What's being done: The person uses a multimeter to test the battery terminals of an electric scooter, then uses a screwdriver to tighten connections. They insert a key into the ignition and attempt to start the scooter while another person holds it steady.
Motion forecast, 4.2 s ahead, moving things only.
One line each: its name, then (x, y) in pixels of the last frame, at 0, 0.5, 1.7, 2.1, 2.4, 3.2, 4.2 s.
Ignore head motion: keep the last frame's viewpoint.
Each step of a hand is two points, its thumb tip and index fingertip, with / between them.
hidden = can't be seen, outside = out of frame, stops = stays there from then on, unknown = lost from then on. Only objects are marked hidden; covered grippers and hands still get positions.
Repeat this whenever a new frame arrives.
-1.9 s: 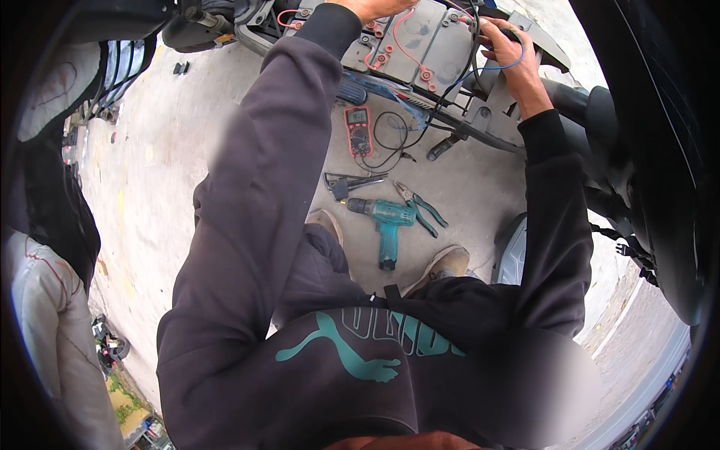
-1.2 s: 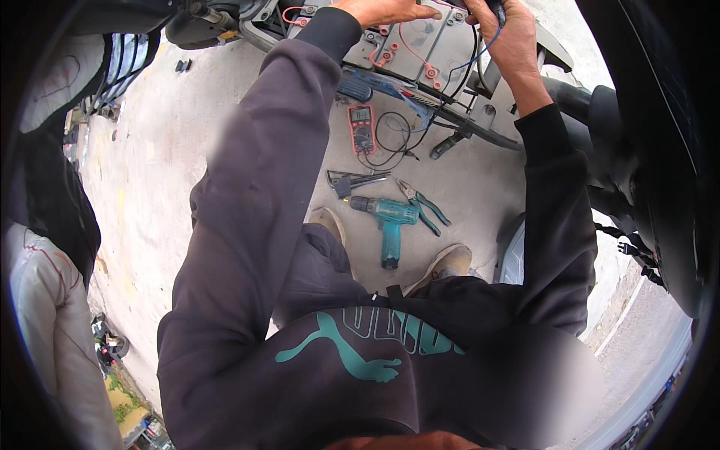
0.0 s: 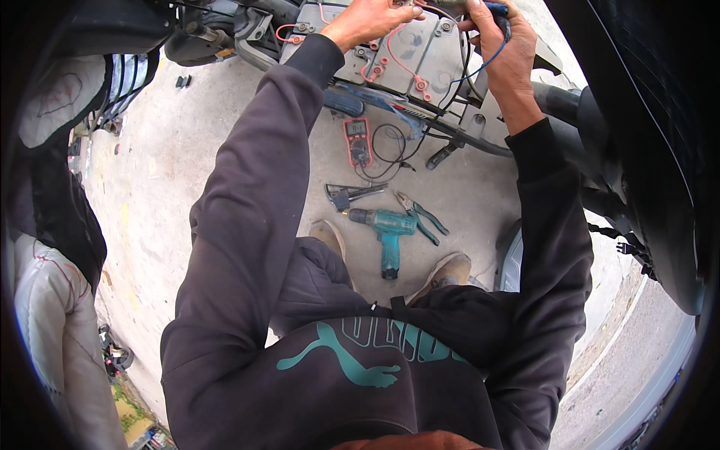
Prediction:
red-tipped test probe with blue wire: (486, 13) (476, 10) (463, 8) (469, 8) (500, 34) (496, 37) (488, 40)
test probe with blue tape and black lead: (470, 6) (462, 2) (451, 1) (466, 2) (473, 4) (469, 10) hidden
left hand: (418, 8)/(417, 3) (419, 11)/(416, 5) (423, 10)/(424, 1) (438, 2)/(444, 3) outside stops
right hand: outside outside/(459, 0) outside outside (492, 24)/(484, 21) (482, 30)/(474, 27) (479, 36)/(474, 31)

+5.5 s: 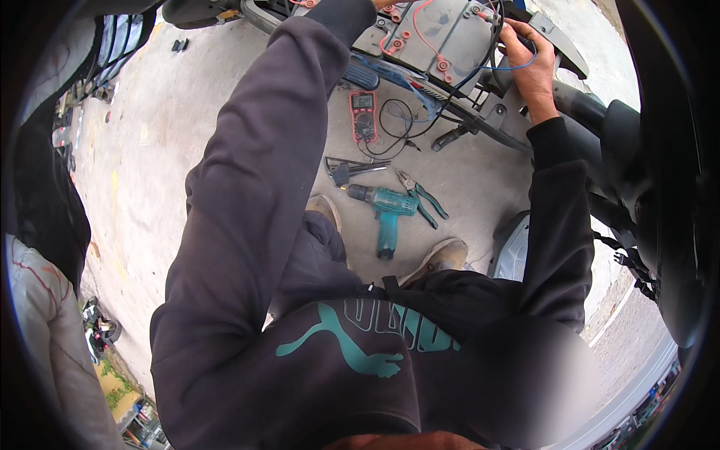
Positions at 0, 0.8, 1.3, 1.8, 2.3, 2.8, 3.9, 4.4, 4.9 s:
red-tipped test probe with blue wire: (514, 32) (515, 34) (513, 22) (513, 22) (533, 31) (483, 12) hidden (465, 190) (443, 198)
left hand: outside outside outside outside outside outside (488, 6)/(489, 0) outside outside
right hand: (503, 27)/(499, 21) (503, 28)/(500, 24) (510, 15)/(506, 17) (511, 10)/(502, 15) (536, 30)/(528, 27) (480, 100)/(458, 24) unknown

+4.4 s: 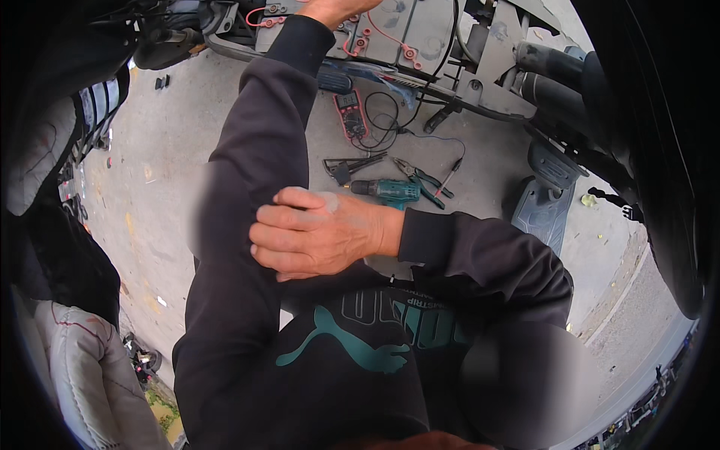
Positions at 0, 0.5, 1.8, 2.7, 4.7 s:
red-tipped test probe with blue wire: (449, 177) (447, 178) outside outside outside
right hand: (281, 267)/(265, 242) (454, 177)/(454, 174) outside outside outside

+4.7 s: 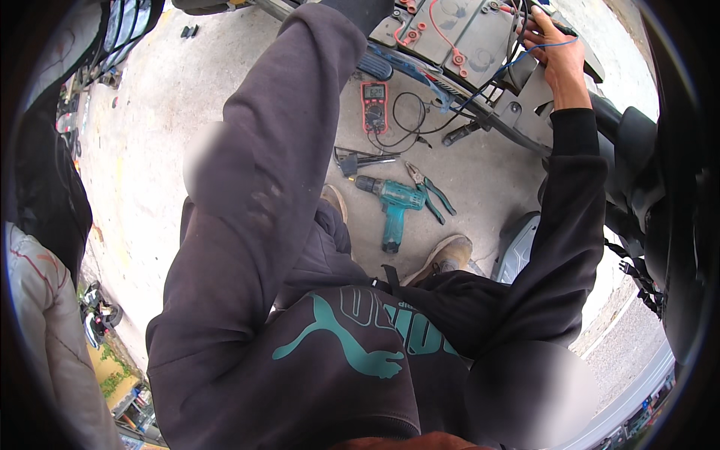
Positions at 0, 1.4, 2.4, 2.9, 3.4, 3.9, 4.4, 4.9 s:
red-tipped test probe with blue wire: (533, 24) (555, 29) (426, 177) (427, 185) (441, 195) stops
test probe with blue tape and black lead: hidden (526, 3) (419, 179) (423, 186) hidden hidden hidden hidden
black key fob with keys: hidden hidden hidden hidden hidden (447, 41) (411, 44) (417, 54)
right hand: (537, 9)/(534, 20) (562, 21)/(547, 13) (425, 189)/(426, 185) (430, 200)/(433, 199) (445, 82)/(390, 90) (496, 43)/(458, 21) (463, 45)/(415, 53) (438, 80)/(417, 38)

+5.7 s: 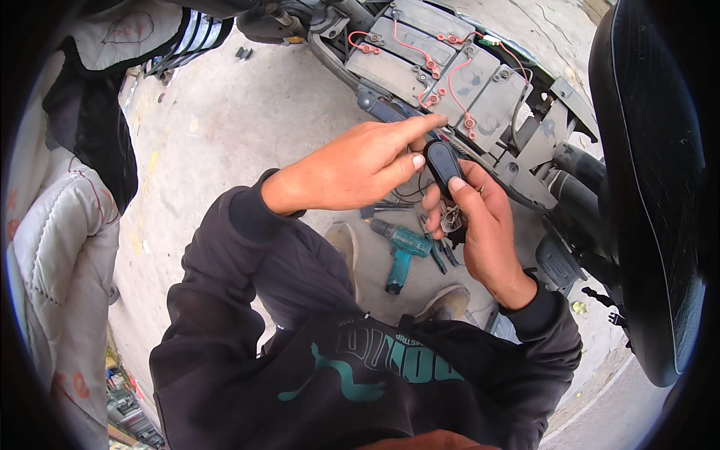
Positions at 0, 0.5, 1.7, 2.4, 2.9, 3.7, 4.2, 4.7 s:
black key fob with keys: (444, 171) (577, 328) hidden hidden hidden hidden hidden hidden
left hand: (416, 158)/(444, 119) (395, 273)/(418, 260) (406, 265)/(423, 253) (479, 203)/(474, 188) unknown
right hand: (452, 181)/(437, 168) (581, 329)/(575, 326) (588, 334)/(578, 329) (600, 270)/(587, 269) (593, 315)/(575, 297) unknown

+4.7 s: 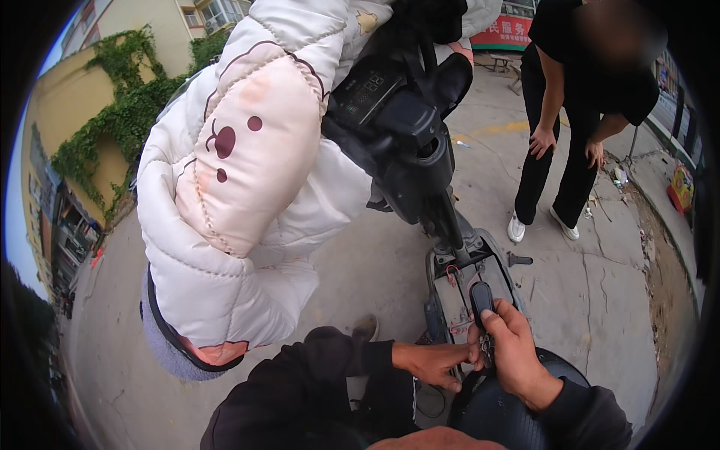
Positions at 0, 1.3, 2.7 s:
black key fob with keys: (483, 304) (553, 371) (431, 448)
left hand: (460, 388)/(469, 366) (270, 218)/(192, 201) (222, 159)/(182, 129)
right hand: (484, 313)/(477, 316) (548, 387)/(550, 367) (431, 449)/outside

